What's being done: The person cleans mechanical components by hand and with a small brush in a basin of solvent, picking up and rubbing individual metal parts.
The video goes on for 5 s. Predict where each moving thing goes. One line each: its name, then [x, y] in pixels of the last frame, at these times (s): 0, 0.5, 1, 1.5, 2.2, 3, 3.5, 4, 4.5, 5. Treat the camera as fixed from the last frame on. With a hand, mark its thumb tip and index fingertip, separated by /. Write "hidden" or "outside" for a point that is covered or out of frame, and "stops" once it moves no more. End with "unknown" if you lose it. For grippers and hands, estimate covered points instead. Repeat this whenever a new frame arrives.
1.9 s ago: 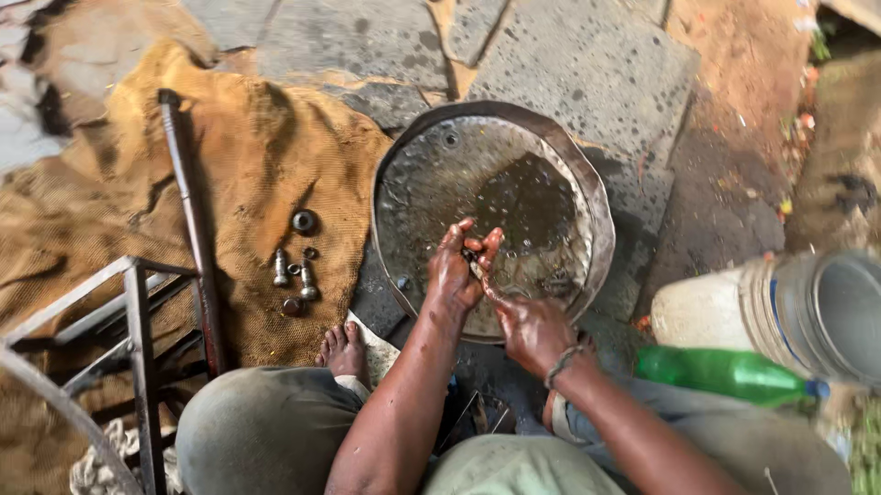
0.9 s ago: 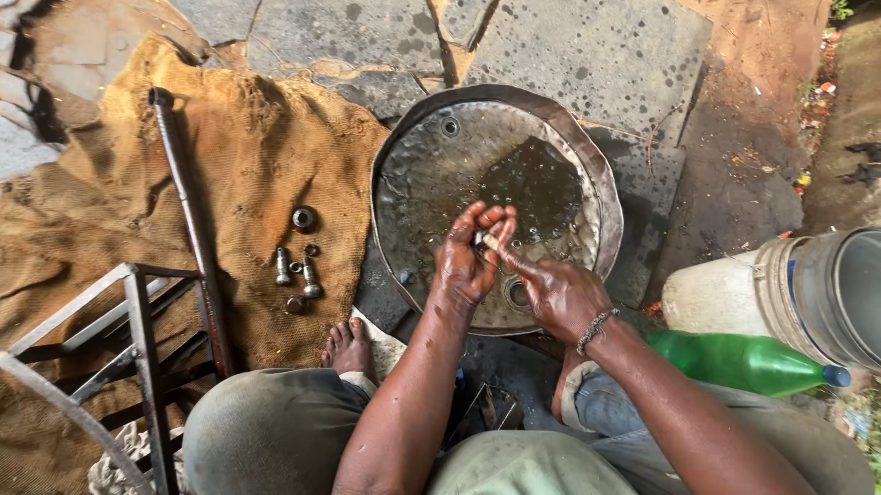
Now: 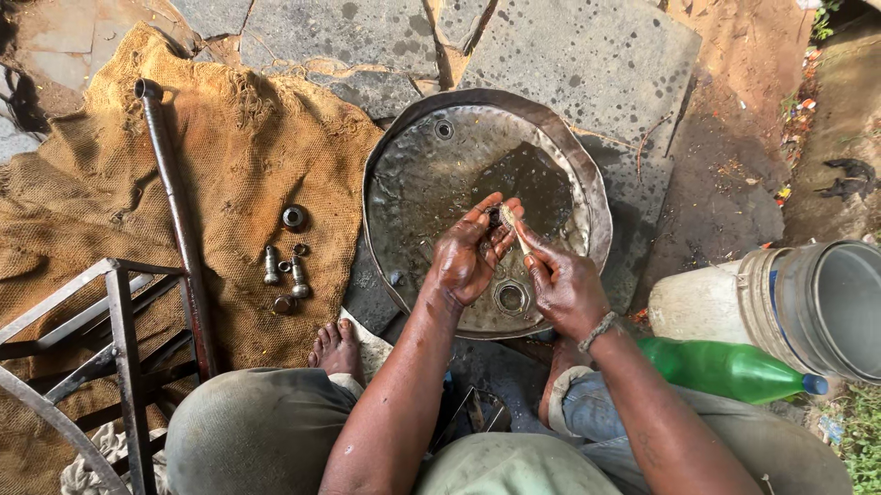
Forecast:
small cream toothbrush: [518, 232] [496, 210] [491, 198] [491, 219] [483, 207] [496, 209] [499, 197] [498, 216] [501, 228] [505, 229]
round steel bearing cone: [496, 217] [488, 227] [488, 222] [477, 222] [479, 223] [486, 205] [491, 206] [488, 211] stops
left hand: [480, 212]/[498, 195] [484, 211]/[494, 215] [478, 209]/[486, 211] [460, 197]/[479, 199] [467, 201]/[483, 203] [475, 202]/[486, 190] [480, 202]/[486, 191] [473, 204]/[478, 198] [466, 204]/[476, 191] [457, 197]/[478, 189]
right hand: [529, 260]/[522, 226] [509, 242]/[503, 203] [505, 244]/[501, 202] [501, 251]/[493, 212] [495, 241]/[489, 204] [503, 237]/[498, 196] [507, 223]/[502, 186] [504, 249]/[497, 212] [511, 250]/[504, 215] [515, 262]/[507, 221]

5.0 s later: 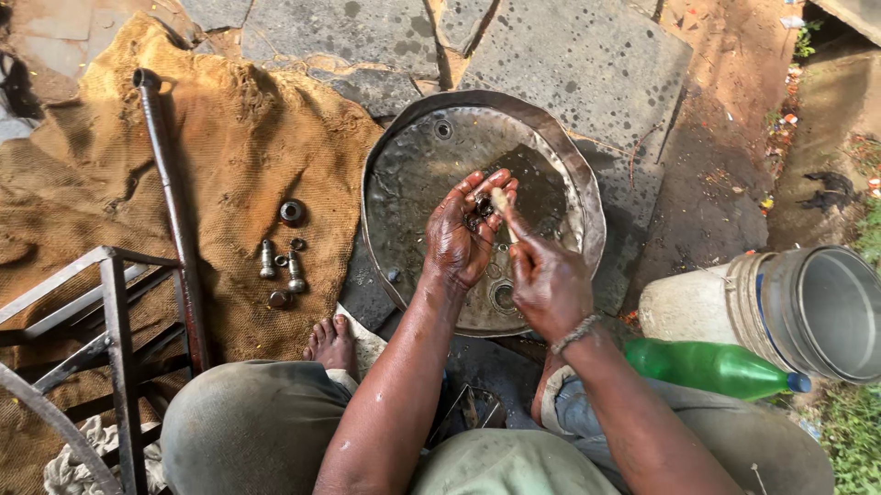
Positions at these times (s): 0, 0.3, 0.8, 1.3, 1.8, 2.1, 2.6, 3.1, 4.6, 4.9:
small cream toothbrush: [507, 217] [500, 184] [487, 216] [499, 291] [494, 297] stops
round steel bearing cone: [485, 205] [490, 207] [473, 207] [445, 252] [462, 257] [438, 265] [445, 263] [441, 272] hidden [445, 281]
small metal nut: hidden hidden hidden hidden hidden hidden [530, 159] [528, 190] [308, 224] [308, 224]
left hand: [459, 186]/[479, 178] [467, 183]/[491, 173] [463, 194]/[465, 178] [443, 235]/[438, 236] [466, 247]/[460, 250] [448, 258]/[443, 261] [451, 256]/[448, 258] [450, 268]/[443, 267] [449, 277]/[442, 273] [453, 282]/[445, 275]
right hand: [515, 250]/[509, 210] [512, 218]/[506, 186] [501, 230]/[502, 197] [505, 299]/[504, 289] [501, 238]/[494, 240] [528, 208]/[527, 204] [539, 167]/[531, 155] [533, 200]/[530, 186] [443, 214]/[441, 212] [540, 268]/[532, 264]

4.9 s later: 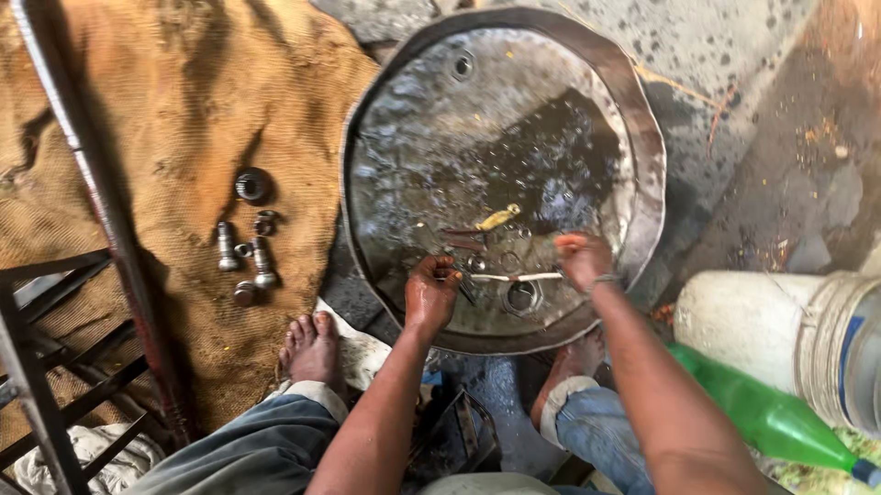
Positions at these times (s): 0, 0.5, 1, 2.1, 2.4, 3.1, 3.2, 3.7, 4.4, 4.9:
small cream toothbrush: [515, 278] [514, 300] [547, 250] stops
round steel bearing cone: [447, 274] hidden hidden [492, 246] hidden hidden hidden [598, 301] [625, 297] [637, 294]
dark oily scrubbing rag: [580, 265] [580, 265] [573, 237] [522, 259] [583, 363] [571, 312] [565, 299] [620, 300] [649, 307] [667, 321]
left hand: [457, 276]/[448, 265] [479, 290]/[504, 261] [471, 279]/[484, 265] [480, 218]/[504, 222] [515, 273]/[568, 274] [563, 329]/[572, 294] [568, 324]/[579, 296] [592, 312]/[612, 285] [625, 315]/[637, 283] [633, 317]/[637, 288]
right hand: [565, 244]/[556, 238] [531, 293]/[523, 283] [561, 260]/[569, 250] [507, 269]/[499, 241] [563, 310]/[560, 283] [572, 264]/[561, 256] [559, 257]/[564, 246] [619, 248]/[586, 244] [654, 256]/[630, 250] [690, 255]/[647, 248]

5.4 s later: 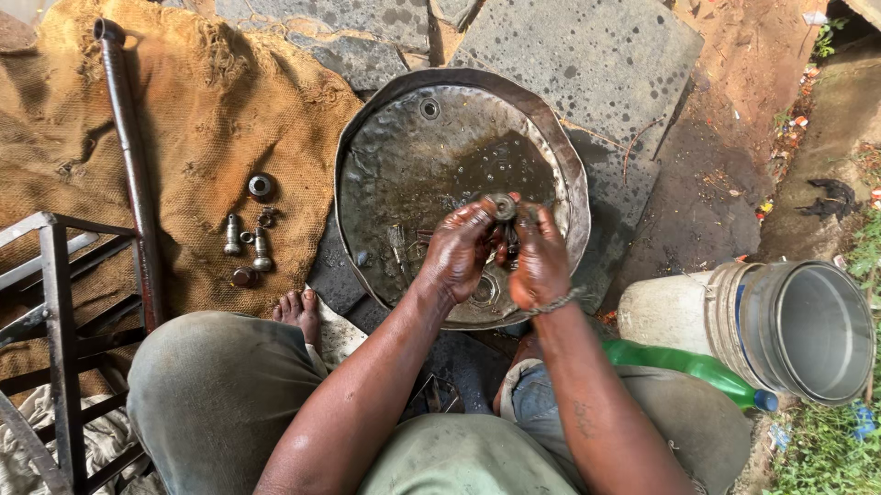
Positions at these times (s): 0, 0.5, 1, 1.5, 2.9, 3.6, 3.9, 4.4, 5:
round steel bearing cone: [502, 208] [485, 208] [490, 220] [492, 218] [509, 219] [482, 213] [494, 221] [509, 213] [492, 211]
dark oily scrubbing rag: [511, 238] [510, 229] [523, 224] [515, 229] [530, 229] [541, 216] [516, 236] [531, 227] [521, 240]
left hand: [489, 204]/[503, 203] [477, 199]/[486, 208] [481, 208]/[486, 218] [485, 206]/[495, 208] [507, 224]/[509, 204] [464, 196]/[488, 199] [492, 206]/[506, 214] [511, 221]/[512, 198] [488, 212]/[485, 193]
right hand: [519, 208]/[513, 206] [496, 220]/[499, 210] [507, 211]/[515, 215] [501, 232]/[507, 219] [514, 226]/[522, 219] [528, 225]/[542, 196] [506, 230]/[507, 222] [517, 221]/[522, 216] [524, 219]/[521, 217]

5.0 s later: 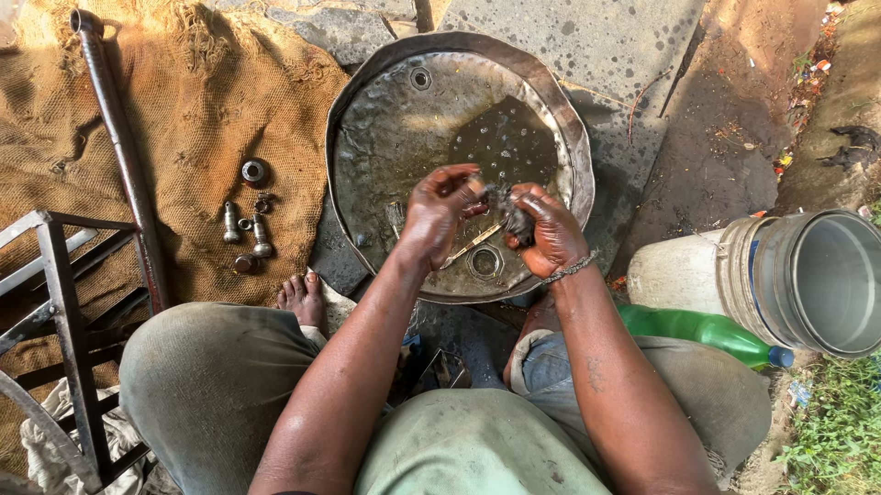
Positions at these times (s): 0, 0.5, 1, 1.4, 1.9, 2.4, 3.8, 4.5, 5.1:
round steel bearing cone: [485, 191] [485, 192] [511, 197] [500, 196] [495, 190] [499, 196] [486, 202] [457, 216] [440, 221]
dark oily scrubbing rag: [516, 220] [509, 200] [529, 202] [514, 204] [520, 205] [521, 216] [510, 214] [503, 218] [498, 170]
left hand: [480, 192]/[477, 173] [479, 184]/[480, 189] [501, 211]/[502, 200] [497, 200]/[500, 191] [495, 198]/[496, 169] [507, 213]/[504, 180] [476, 192]/[488, 219] [465, 217]/[461, 202] [440, 222]/[440, 212]
right hand: [518, 198]/[516, 195] [497, 202]/[502, 177] [537, 169]/[529, 167] [507, 191]/[505, 179] [526, 190]/[521, 178] [523, 196]/[515, 187] [490, 206]/[497, 200] [497, 222]/[504, 217] [490, 177]/[496, 174]

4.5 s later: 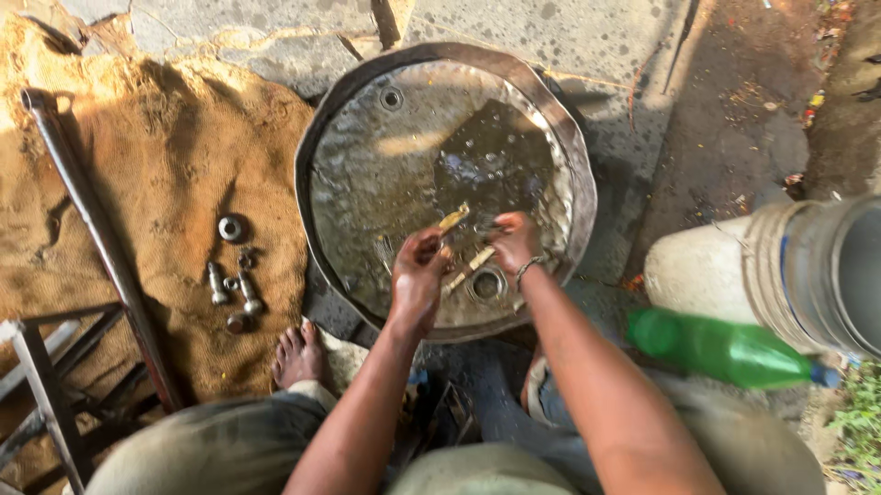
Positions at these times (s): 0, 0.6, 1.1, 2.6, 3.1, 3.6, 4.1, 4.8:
round steel bearing cone: [440, 250] [424, 254] [426, 263] [454, 259] [455, 256] [462, 253] [454, 261] hidden
dark oily scrubbing rag: [497, 230] [486, 178] [502, 203] [436, 278] [479, 248] [477, 262] [460, 278] [436, 288]
left hand: [449, 251]/[444, 234] [425, 256]/[424, 243] [421, 257]/[415, 253] [466, 270]/[468, 259] [447, 250]/[456, 235] [458, 260]/[454, 241] [453, 260]/[445, 244] [389, 232]/[415, 231]
right hand: [491, 235]/[498, 228] [477, 188]/[484, 182] [497, 208]/[494, 194] [422, 245]/[438, 265] [452, 242]/[457, 243] [458, 268]/[453, 250] [449, 288]/[429, 258] [436, 307]/[419, 275]

